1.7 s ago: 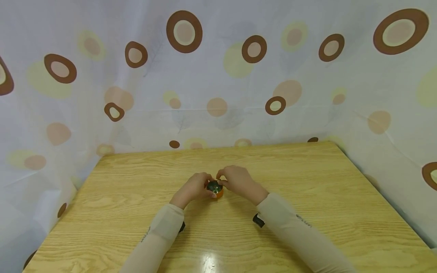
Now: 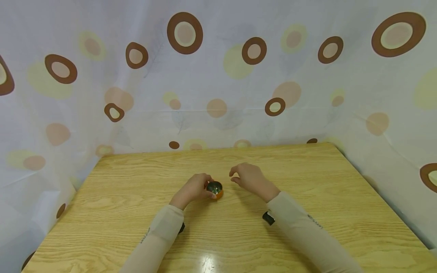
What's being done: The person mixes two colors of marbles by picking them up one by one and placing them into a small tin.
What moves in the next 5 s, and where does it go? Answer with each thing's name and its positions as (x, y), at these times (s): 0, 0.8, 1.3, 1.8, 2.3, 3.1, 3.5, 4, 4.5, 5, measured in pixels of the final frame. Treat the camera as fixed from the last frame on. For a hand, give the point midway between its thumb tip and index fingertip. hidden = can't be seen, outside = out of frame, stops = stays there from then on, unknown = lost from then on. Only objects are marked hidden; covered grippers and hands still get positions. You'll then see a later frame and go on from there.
right hand: (236, 177) (249, 178) (248, 180) (248, 181) (248, 179) (238, 179) (232, 179) (225, 182) (220, 185) (221, 185)

